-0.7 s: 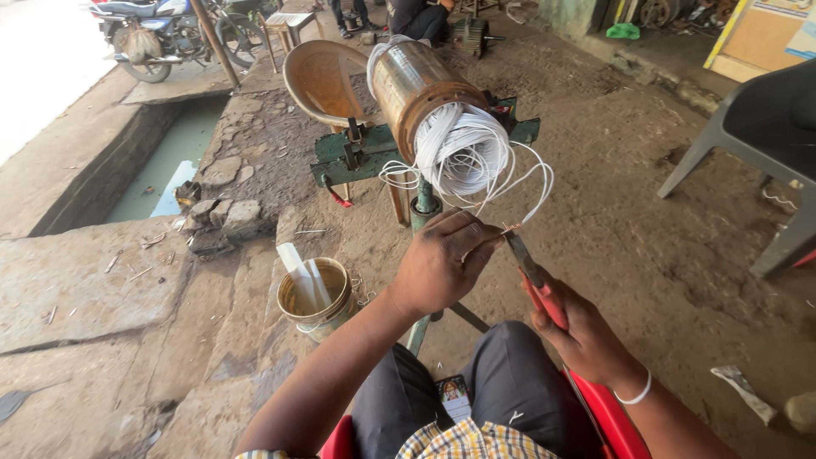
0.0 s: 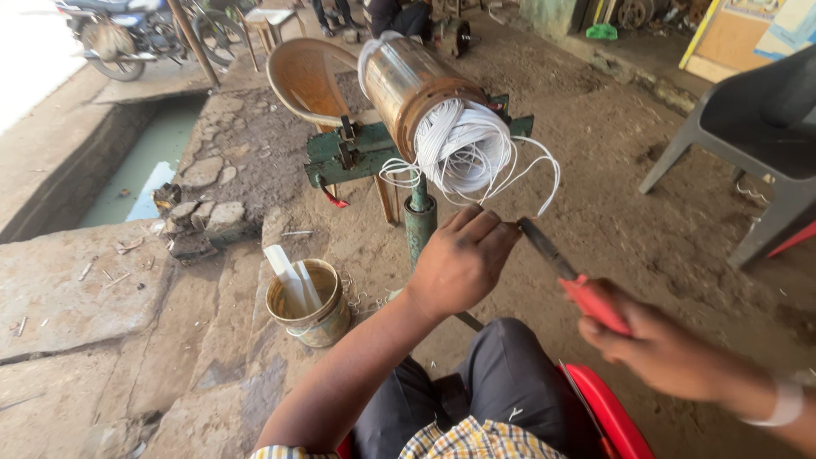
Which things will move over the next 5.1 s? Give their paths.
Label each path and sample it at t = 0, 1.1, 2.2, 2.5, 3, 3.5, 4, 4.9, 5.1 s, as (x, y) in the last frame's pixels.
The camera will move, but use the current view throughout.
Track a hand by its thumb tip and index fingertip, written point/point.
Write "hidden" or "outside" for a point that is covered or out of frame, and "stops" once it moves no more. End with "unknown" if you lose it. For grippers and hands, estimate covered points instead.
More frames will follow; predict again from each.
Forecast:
red-handled pliers: (576, 283) (531, 218) (512, 198) (512, 193) (513, 192) (549, 209) (499, 196) (504, 194) (514, 208)
white wire lead: (510, 222) (490, 183) (475, 160) (481, 156) (481, 157) (491, 160) (481, 159) (481, 148) (487, 154)
left hand: (509, 246)/(514, 230) (483, 176)/(485, 172) (471, 163)/(472, 179) (471, 162)/(470, 182) (473, 161)/(475, 178) (491, 168)/(488, 182) (478, 160)/(478, 183) (478, 152)/(485, 171) (481, 155)/(486, 176)
right hand: (575, 326)/(561, 280) (529, 245)/(534, 189) (509, 220)/(504, 163) (505, 216)/(501, 161) (507, 216)/(500, 162) (557, 252)/(554, 234) (494, 229)/(489, 187) (494, 224)/(494, 176) (510, 241)/(502, 194)

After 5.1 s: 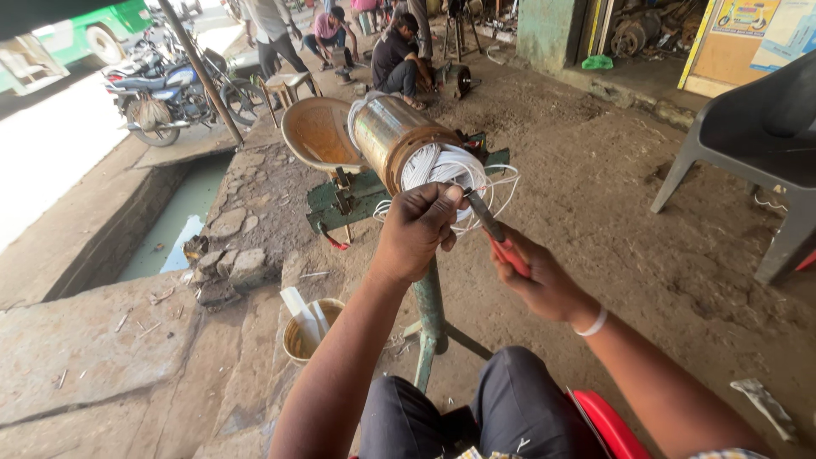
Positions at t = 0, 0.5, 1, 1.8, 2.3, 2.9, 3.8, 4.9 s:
red-handled pliers: (497, 236) (521, 259) (487, 261) (490, 261) (493, 252) (503, 250) (586, 277) (582, 275)
white wire lead: (462, 189) (470, 205) (452, 196) (457, 197) (454, 201) (461, 202) (488, 222) (486, 229)
left hand: (456, 190)/(463, 209) (463, 198)/(467, 211) (446, 195)/(460, 190) (443, 200)/(458, 195) (447, 203)/(446, 212) (457, 206)/(457, 212) (486, 228)/(480, 227) (487, 240)/(485, 232)
right hand: (496, 267)/(486, 224) (539, 294)/(514, 268) (527, 290)/(466, 275) (527, 287)/(466, 276) (493, 286)/(482, 248) (498, 280)/(495, 244) (598, 314)/(590, 301) (590, 302)/(621, 326)

